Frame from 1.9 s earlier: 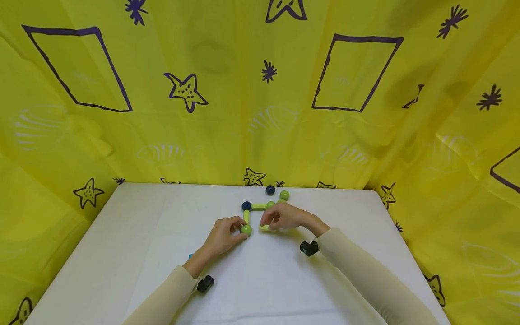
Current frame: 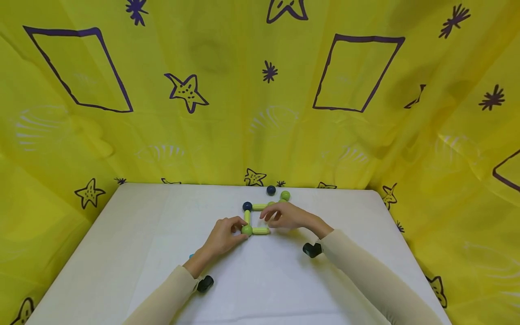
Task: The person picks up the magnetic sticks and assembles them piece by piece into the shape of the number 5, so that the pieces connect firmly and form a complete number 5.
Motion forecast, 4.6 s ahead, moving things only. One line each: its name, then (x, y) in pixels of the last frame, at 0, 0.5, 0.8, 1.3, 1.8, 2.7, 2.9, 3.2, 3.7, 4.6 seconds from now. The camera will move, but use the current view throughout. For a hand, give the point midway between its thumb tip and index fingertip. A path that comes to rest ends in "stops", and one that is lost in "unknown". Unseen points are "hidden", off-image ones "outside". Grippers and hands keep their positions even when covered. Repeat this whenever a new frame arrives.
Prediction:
green magnetic ball: (282, 203) (282, 203) (282, 205) (282, 205) (283, 205) (286, 213) (287, 216) (287, 222) (281, 227) (274, 229)
right hand: (269, 223) (283, 203) (286, 202) (285, 205) (285, 206) (290, 214) (291, 218) (291, 224) (284, 229) (278, 231)

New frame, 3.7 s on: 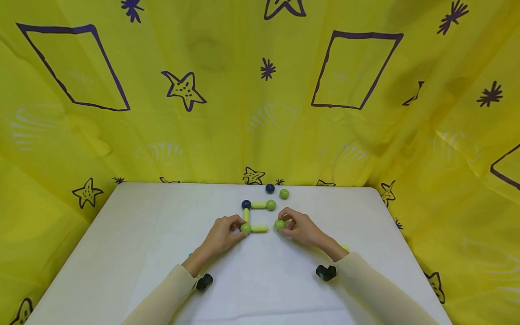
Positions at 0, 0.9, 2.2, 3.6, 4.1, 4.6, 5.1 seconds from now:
light green magnetic stick: (344, 248) (344, 248) hidden (340, 247) (338, 247) (339, 247) (335, 235)
right hand: (283, 227) (277, 229) (279, 223) (338, 248) (338, 249) (339, 249) (336, 235)

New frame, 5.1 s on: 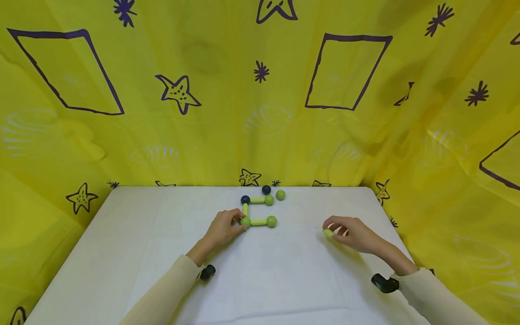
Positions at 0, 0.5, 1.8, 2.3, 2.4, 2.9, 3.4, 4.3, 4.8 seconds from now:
light green magnetic stick: (330, 234) (319, 231) (284, 235) (275, 235) stops
right hand: (332, 234) (321, 232) (285, 233) (276, 234) (276, 233) (275, 232) (275, 233) (277, 231) (283, 206)

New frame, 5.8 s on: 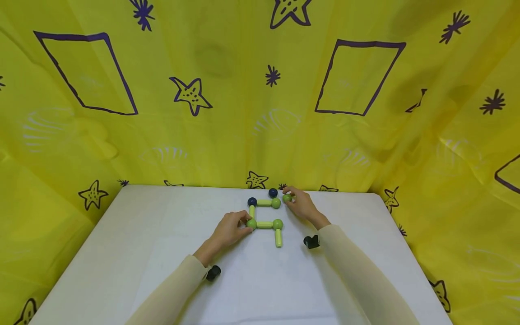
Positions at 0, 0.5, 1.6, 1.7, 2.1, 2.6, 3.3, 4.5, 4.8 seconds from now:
green magnetic ball: (287, 199) (287, 199) (293, 221) (293, 226) (291, 241) (290, 249) (289, 249) (292, 252) (292, 252)
left hand: (256, 225) (256, 225) (256, 226) (256, 226) (259, 226) (262, 224) (262, 223) (290, 237) (292, 240)
right hand: (288, 198) (289, 199) (296, 222) (296, 227) (294, 243) (293, 251) (292, 252) stops

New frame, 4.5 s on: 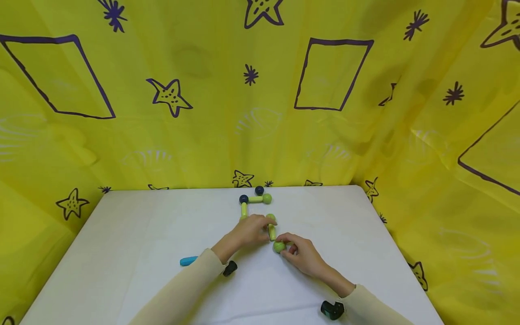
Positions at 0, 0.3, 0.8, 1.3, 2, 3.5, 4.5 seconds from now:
left hand: (277, 232) (279, 235) (278, 235) (279, 232) (277, 231) (237, 231) (199, 257)

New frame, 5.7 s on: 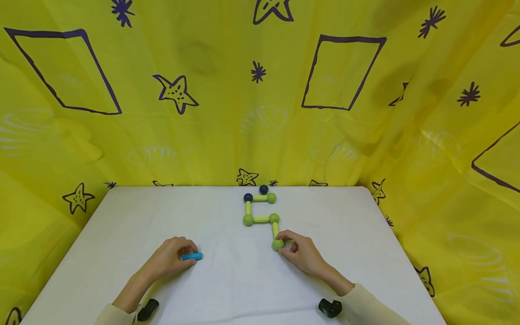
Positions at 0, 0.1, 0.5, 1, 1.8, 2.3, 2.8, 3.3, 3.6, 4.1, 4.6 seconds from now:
blue magnetic stick: (193, 257) (193, 257) (202, 252) (228, 242) (259, 242) (261, 243) stops
left hand: (200, 258) (200, 258) (210, 254) (235, 245) (267, 246) (270, 246) (272, 246) (271, 244) (270, 233) (267, 211) (266, 191)

